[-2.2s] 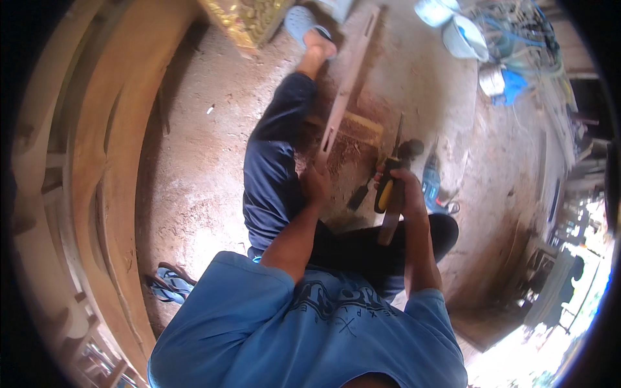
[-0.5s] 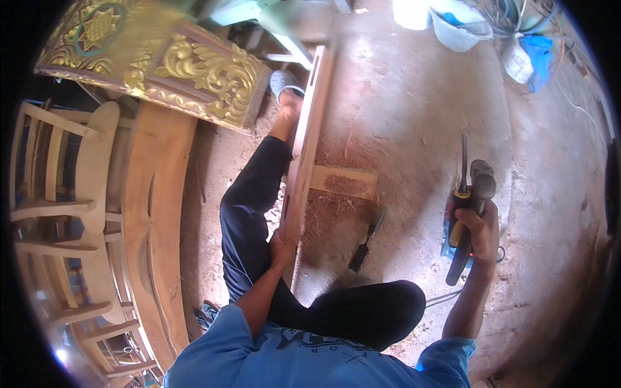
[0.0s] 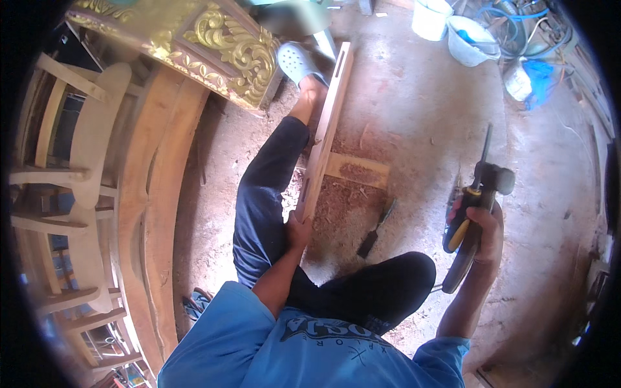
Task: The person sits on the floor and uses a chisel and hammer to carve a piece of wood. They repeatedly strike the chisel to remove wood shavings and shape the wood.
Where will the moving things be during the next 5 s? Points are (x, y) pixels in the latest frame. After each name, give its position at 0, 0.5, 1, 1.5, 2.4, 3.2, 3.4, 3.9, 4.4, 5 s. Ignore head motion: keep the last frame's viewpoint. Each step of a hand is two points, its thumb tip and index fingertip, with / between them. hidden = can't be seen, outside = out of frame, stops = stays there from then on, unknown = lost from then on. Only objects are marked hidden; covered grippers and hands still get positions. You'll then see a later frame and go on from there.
long wooden plank with mortise slots: (321, 145) (320, 142) (322, 147) (340, 148) (334, 149) (298, 199) (296, 197) (293, 199) (285, 198) (289, 156)
chisel with yellow and black handle: (468, 206) (388, 209) (381, 210) (407, 196) (373, 199) (398, 217) (371, 229) (375, 235) (387, 225) (361, 228)
hammer with wooden handle: (479, 221) (400, 231) (389, 231) (414, 210) (384, 217) (399, 198) (371, 209) (377, 216) (388, 204) (372, 234)
left hand: (309, 218)/(297, 213) (319, 211)/(305, 206) (310, 219)/(301, 210) (323, 225)/(312, 216) (335, 223)/(329, 215) (303, 119)/(300, 112) (295, 111)/(292, 104) (296, 110)/(294, 102) (324, 133)/(319, 122) (341, 246)/(341, 224)
right hand: (471, 209)/(464, 190) (396, 206)/(391, 194) (386, 207)/(379, 195) (417, 184)/(405, 180) (384, 188)/(372, 182) (393, 196)/(392, 207) (364, 215)/(369, 218) (367, 222)/(374, 216) (384, 211)/(384, 210) (365, 213)/(354, 213)

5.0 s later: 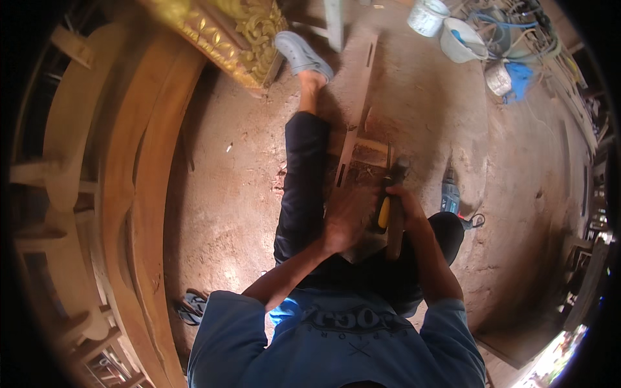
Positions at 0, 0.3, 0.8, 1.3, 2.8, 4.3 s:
chisel with yellow and black handle: (384, 204) (373, 237) (272, 147) (342, 120) (362, 117) (352, 128)
hammer with wooden handle: (396, 209) (386, 252) (352, 256) (348, 257) (481, 123) (468, 107)
left hand: (367, 223)/(371, 200) (367, 253)/(380, 239) (261, 122)/(258, 119) (355, 100)/(353, 109) (379, 118)/(371, 121) (369, 128)/(360, 129)
right hand: (389, 190)/(376, 191) (389, 215)/(375, 215) (339, 249)/(341, 250) (335, 253)/(338, 252) (476, 98)/(475, 84) (451, 84)/(452, 86)

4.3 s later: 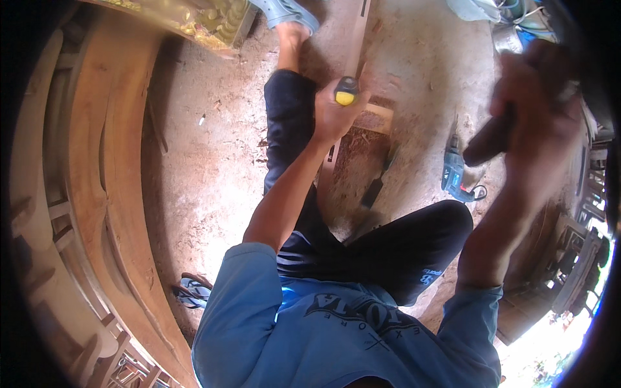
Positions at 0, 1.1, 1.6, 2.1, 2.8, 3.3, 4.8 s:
chisel with yellow and black handle: (345, 93) (347, 89) (342, 78) (340, 81) (324, 64) (329, 71) (359, 74)
hammer with wooden handle: (524, 107) (449, 86) (428, 164) (418, 160) (426, 165) (420, 171) (425, 159)
left hand: (367, 93)/(356, 94) (365, 104)/(357, 107) (363, 76)/(353, 84) (356, 77)/(340, 81) (339, 66)/(331, 64) (347, 63)/(339, 76) (382, 76)/(367, 74)
right hand: (506, 68)/(505, 69) (432, 74)/(436, 79) (416, 152)/(419, 158) (404, 149)/(408, 153) (413, 153)/(416, 156) (407, 164)/(410, 163) (410, 156)/(413, 156)

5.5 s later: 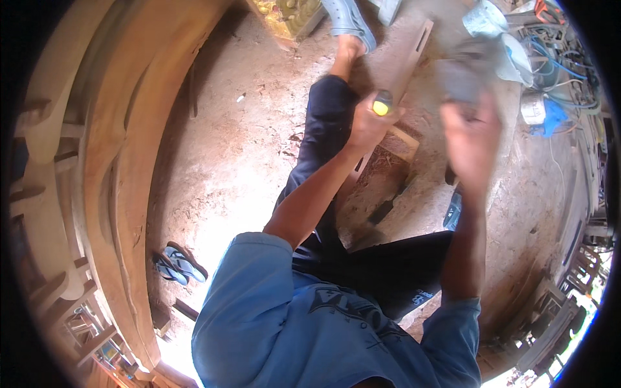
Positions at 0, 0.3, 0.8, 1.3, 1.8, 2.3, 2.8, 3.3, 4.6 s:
chisel with yellow and black handle: (381, 105) (384, 108) (387, 107) (387, 112) (391, 105) (364, 156) (386, 99) (385, 109) (371, 92)
hammer with wooden handle: (462, 107) (442, 89) (426, 100) (418, 121) (409, 102) (445, 184) (440, 184) (431, 181) (427, 188)
left hand: (403, 110)/(393, 103) (407, 115)/(399, 111) (407, 114)/(402, 108) (409, 117)/(402, 108) (408, 113)/(400, 108) (391, 156)/(379, 152) (402, 107)/(392, 107) (406, 108)/(395, 114) (386, 62)/(384, 78)
right hand: (447, 107)/(454, 99) (433, 96)/(437, 92) (423, 109)/(430, 103) (414, 129)/(420, 124) (414, 97)/(423, 104) (438, 175)/(439, 178) (431, 177)/(433, 180) (421, 173)/(423, 175) (417, 178)/(419, 179)

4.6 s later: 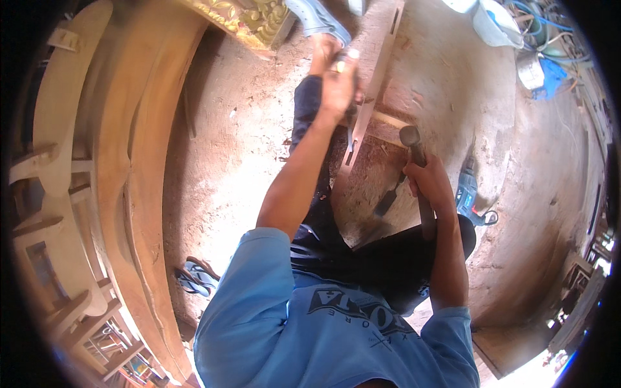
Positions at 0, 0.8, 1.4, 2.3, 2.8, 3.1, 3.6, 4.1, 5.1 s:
chisel with yellow and black handle: (345, 87) (374, 81) (369, 109) (367, 104) (370, 101) (368, 107) (375, 90) (353, 109) (353, 98)
hammer with wooden handle: (420, 175) (421, 170) (452, 150) (488, 65) (520, 57) (396, 109) (430, 172) (430, 179) (432, 148)
left hand: (353, 53)/(357, 71) (396, 81)/(382, 87) (388, 108)/(375, 111) (387, 111)/(380, 107) (390, 105)/(380, 109) (388, 109)/(384, 108) (393, 94)/(382, 99) (381, 87)/(373, 94) (374, 101)/(365, 102)
right hand: (407, 166)/(411, 167) (409, 165)/(412, 165) (435, 151)/(442, 144) (439, 31)/(441, 42) (499, 4)/(499, 23) (393, 122)/(399, 116) (419, 160)/(422, 163) (419, 169)/(423, 170) (416, 149)/(423, 145)

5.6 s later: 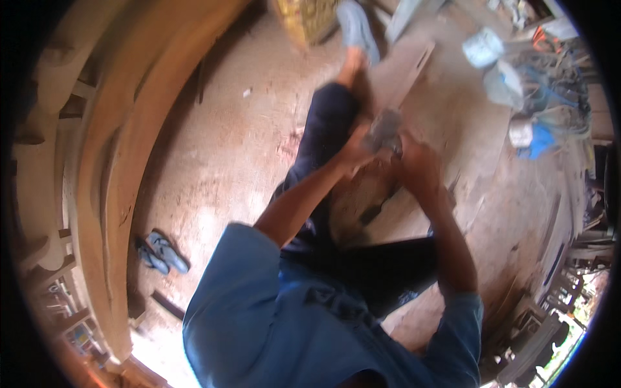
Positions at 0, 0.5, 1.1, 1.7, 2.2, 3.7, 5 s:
chisel with yellow and black handle: (372, 143) (383, 128) (388, 126) (378, 140) (388, 102) (384, 104) (369, 141)
hammer with wooden handle: (393, 141) (493, 123) (407, 130) (427, 195) (427, 199) (423, 193) (393, 146)
left hand: (393, 149)/(393, 131) (397, 139)/(392, 132) (401, 138)/(395, 134) (400, 122)/(394, 124) (391, 113)/(384, 109) (402, 110)/(391, 111) (392, 143)/(388, 137)
right hand: (391, 151)/(400, 137) (455, 118)/(464, 115) (421, 129)/(427, 126) (421, 187)/(422, 189) (421, 191)/(423, 194) (415, 185)/(417, 187) (392, 152)/(400, 139)

